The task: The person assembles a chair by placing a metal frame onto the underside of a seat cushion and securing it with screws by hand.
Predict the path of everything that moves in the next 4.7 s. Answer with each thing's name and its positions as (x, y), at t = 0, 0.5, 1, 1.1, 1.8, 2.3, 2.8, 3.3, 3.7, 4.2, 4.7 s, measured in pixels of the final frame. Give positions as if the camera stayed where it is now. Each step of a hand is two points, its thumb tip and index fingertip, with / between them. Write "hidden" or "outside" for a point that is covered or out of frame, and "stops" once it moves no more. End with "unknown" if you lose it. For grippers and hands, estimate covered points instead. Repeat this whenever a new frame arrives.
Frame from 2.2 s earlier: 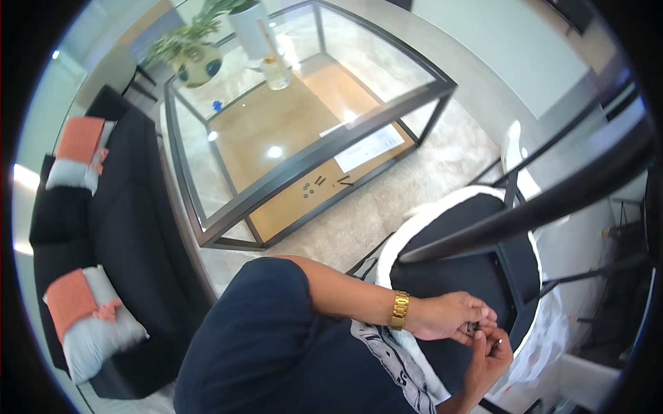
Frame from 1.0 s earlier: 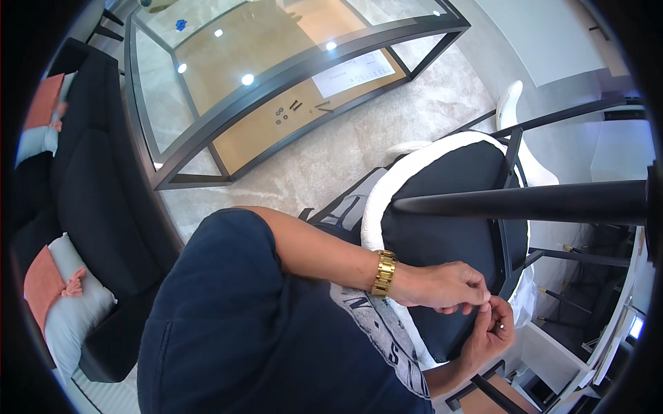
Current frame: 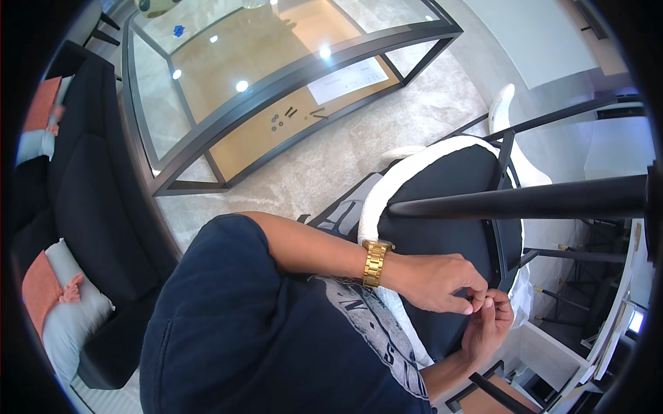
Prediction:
silver hex key: (505, 300) (504, 285) (498, 281) (494, 281) (495, 276) (493, 278) (492, 276) (494, 275) (496, 272) (498, 271) (504, 273)
black screw: (470, 282) (461, 263) (444, 259) (443, 258) (441, 261) (441, 262) (441, 261) (440, 261) (441, 263) (440, 265) hidden
black hex key: hidden (431, 255) (412, 251) (412, 252) (408, 253) (409, 254) (408, 254) (408, 254) (409, 255) (409, 258) (435, 212)
left hand: (466, 311)/(471, 306) (445, 273)/(447, 272) (426, 268)/(431, 266) stops
right hand: (487, 297)/(487, 287) (495, 292)/(498, 286) (496, 282)/(493, 281) (492, 281)/(490, 280) (498, 278)/(491, 276) (495, 283)/(490, 279) (495, 281)/(490, 277) (496, 279)/(491, 275) (496, 277)/(493, 273) (492, 276)/(497, 271) (533, 271)/(522, 252)

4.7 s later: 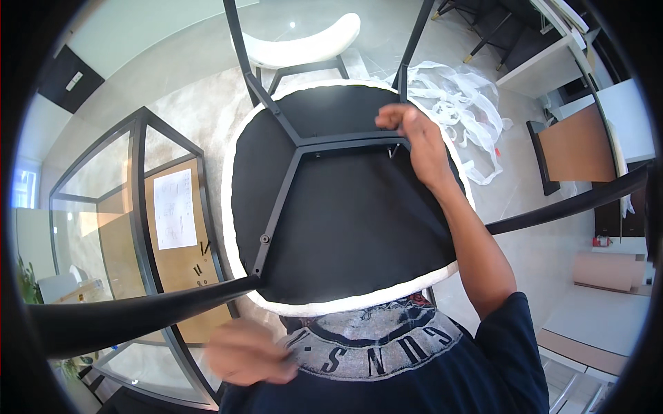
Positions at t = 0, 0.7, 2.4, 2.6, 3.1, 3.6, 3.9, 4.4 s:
silver hex key: (394, 151) (394, 151) (359, 153) (378, 144) (404, 148) (426, 152) (397, 158) (394, 161)
black hex key: (257, 265) (138, 237) (152, 296) (153, 301) (151, 313) (151, 313) hidden hidden
left hand: (276, 365)/(283, 367) (147, 269)/(139, 245) (151, 289)/(140, 287) (151, 292)/(134, 289) (276, 383)/(281, 379) (367, 172)/(362, 154) (380, 166)/(376, 132) (384, 167)/(375, 133)
right hand: (406, 111)/(383, 111) (226, 143)/(225, 132) (367, 160)/(365, 153) (379, 150)/(372, 116) (523, 282)/(534, 270) (430, 145)/(427, 146) (406, 156)/(403, 151) (406, 161)/(405, 156)

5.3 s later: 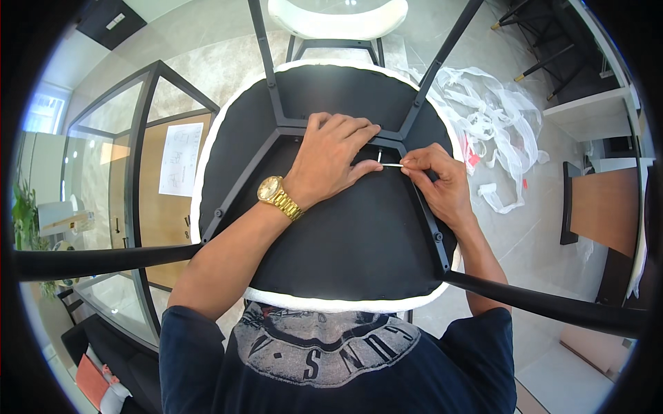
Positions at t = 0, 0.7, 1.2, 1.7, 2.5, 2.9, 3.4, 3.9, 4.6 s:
silver hex key: (390, 165) (391, 163) (389, 162) (391, 160) (395, 163) (395, 162) (391, 158) (365, 156) (349, 165)
left hand: (377, 166)/(376, 129) (382, 168)/(375, 129) (383, 167)/(376, 127) (383, 165)/(377, 127) (381, 167)/(374, 126) (383, 169)/(374, 126) (379, 167)/(369, 118) (333, 168)/(332, 106) (328, 168)/(333, 115)
right hand: (407, 169)/(410, 167) (408, 163)/(413, 161) (403, 168)/(414, 167) (403, 165)/(414, 164) (401, 171)/(385, 124) (396, 165)/(386, 126) (388, 165)/(392, 132) (364, 162)/(395, 133) (366, 167)/(370, 166)

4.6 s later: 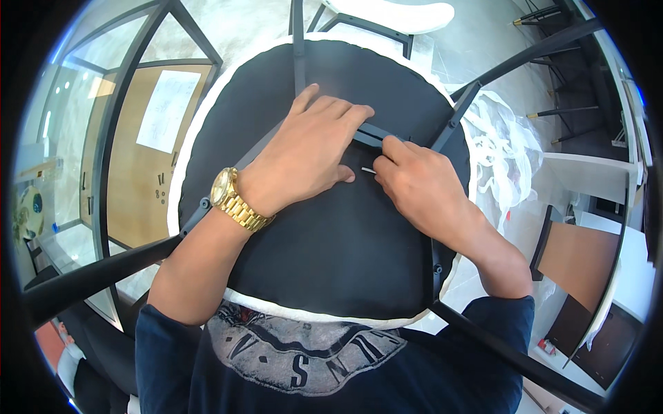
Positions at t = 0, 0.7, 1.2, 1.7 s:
silver hex key: (369, 171) (399, 176) (419, 180) (411, 175)
left hand: (344, 168)/(368, 111) (335, 135)/(369, 115) (388, 176)/(408, 128) (397, 177)/(408, 134)
right hand: (387, 180)/(392, 179) (371, 182)/(371, 176) (433, 185)/(438, 183) (423, 183)/(428, 183)

